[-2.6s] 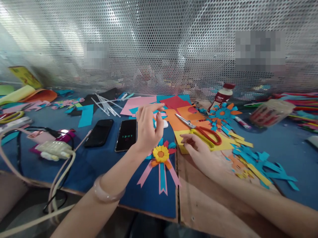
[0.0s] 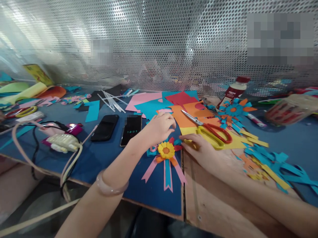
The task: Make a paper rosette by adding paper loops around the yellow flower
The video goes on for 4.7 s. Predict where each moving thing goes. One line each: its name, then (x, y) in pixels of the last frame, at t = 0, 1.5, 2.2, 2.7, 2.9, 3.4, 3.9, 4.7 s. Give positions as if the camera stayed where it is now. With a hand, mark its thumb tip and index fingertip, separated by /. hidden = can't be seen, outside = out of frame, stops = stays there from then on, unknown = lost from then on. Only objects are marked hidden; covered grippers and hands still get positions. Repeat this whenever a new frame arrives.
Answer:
left hand: (174, 127)/(176, 128) (170, 143)/(170, 146) (170, 142)/(171, 145) (171, 142)/(171, 145) (171, 142)/(171, 145) (176, 132)/(177, 135) (168, 131)/(164, 132) (156, 123)/(154, 126)
right hand: (183, 143)/(180, 139) (188, 156)/(186, 155) (186, 157)/(184, 155) (184, 157)/(182, 155) (183, 157)/(182, 156) (186, 153)/(184, 152) (196, 142)/(190, 140) (196, 141)/(190, 141)

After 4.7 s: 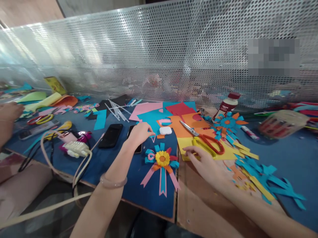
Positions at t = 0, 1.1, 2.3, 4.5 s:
red and yellow scissors: (200, 138) (200, 138) (197, 136) (204, 127)
small pink paper loop: (153, 138) (151, 143) (146, 141) (146, 141)
left hand: (155, 134)/(153, 136) (157, 148)/(153, 149) (150, 128)/(148, 125) (158, 120)/(158, 111)
right hand: (189, 151)/(184, 151) (190, 153)/(185, 153) (202, 144)/(209, 145) (210, 139)/(203, 140)

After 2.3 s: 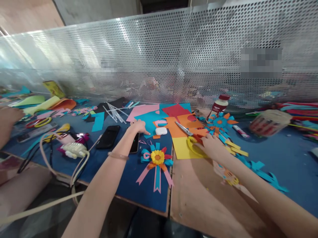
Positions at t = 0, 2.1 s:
red and yellow scissors: (192, 136) (194, 127)
left hand: (147, 129)/(145, 126) (154, 121)/(154, 112)
right hand: (196, 143)/(202, 144) (200, 137)/(193, 138)

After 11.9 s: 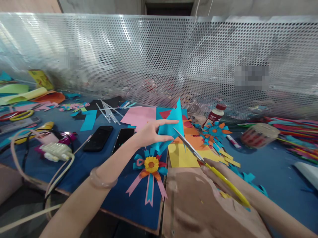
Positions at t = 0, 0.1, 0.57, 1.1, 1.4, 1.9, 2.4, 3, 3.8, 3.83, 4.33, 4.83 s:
red and yellow scissors: (203, 161) (203, 161) (196, 147) (189, 155) stops
blue paper sheet: (171, 124) (172, 124) (157, 109) (162, 114) (163, 113) (152, 108) (154, 115) (157, 123) stops
blue paper strip: hidden hidden hidden hidden hidden (161, 136) (163, 148) (168, 135) (169, 138) (169, 138) (170, 136) hidden
left hand: (174, 139)/(179, 122) (174, 139)/(178, 122) (157, 114)/(158, 105) (164, 120)/(164, 111) (166, 121)/(165, 111) (153, 113)/(152, 105) unknown
right hand: (199, 166)/(198, 171) (200, 166)/(199, 170) (197, 151)/(202, 153) (179, 133)/(180, 142) (166, 124)/(165, 128) (168, 126)/(170, 129) (165, 138)/(173, 140) (173, 138)/(171, 134) (169, 137)/(169, 135) (169, 137)/(169, 136) (169, 135)/(169, 133) (166, 149)/(168, 136)

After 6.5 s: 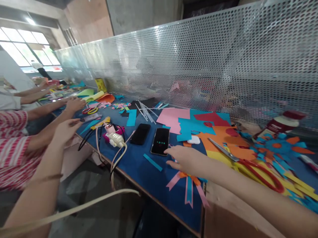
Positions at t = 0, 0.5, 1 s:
right hand: (169, 163)/(166, 155) (191, 171)/(187, 170) (163, 130)/(151, 126)

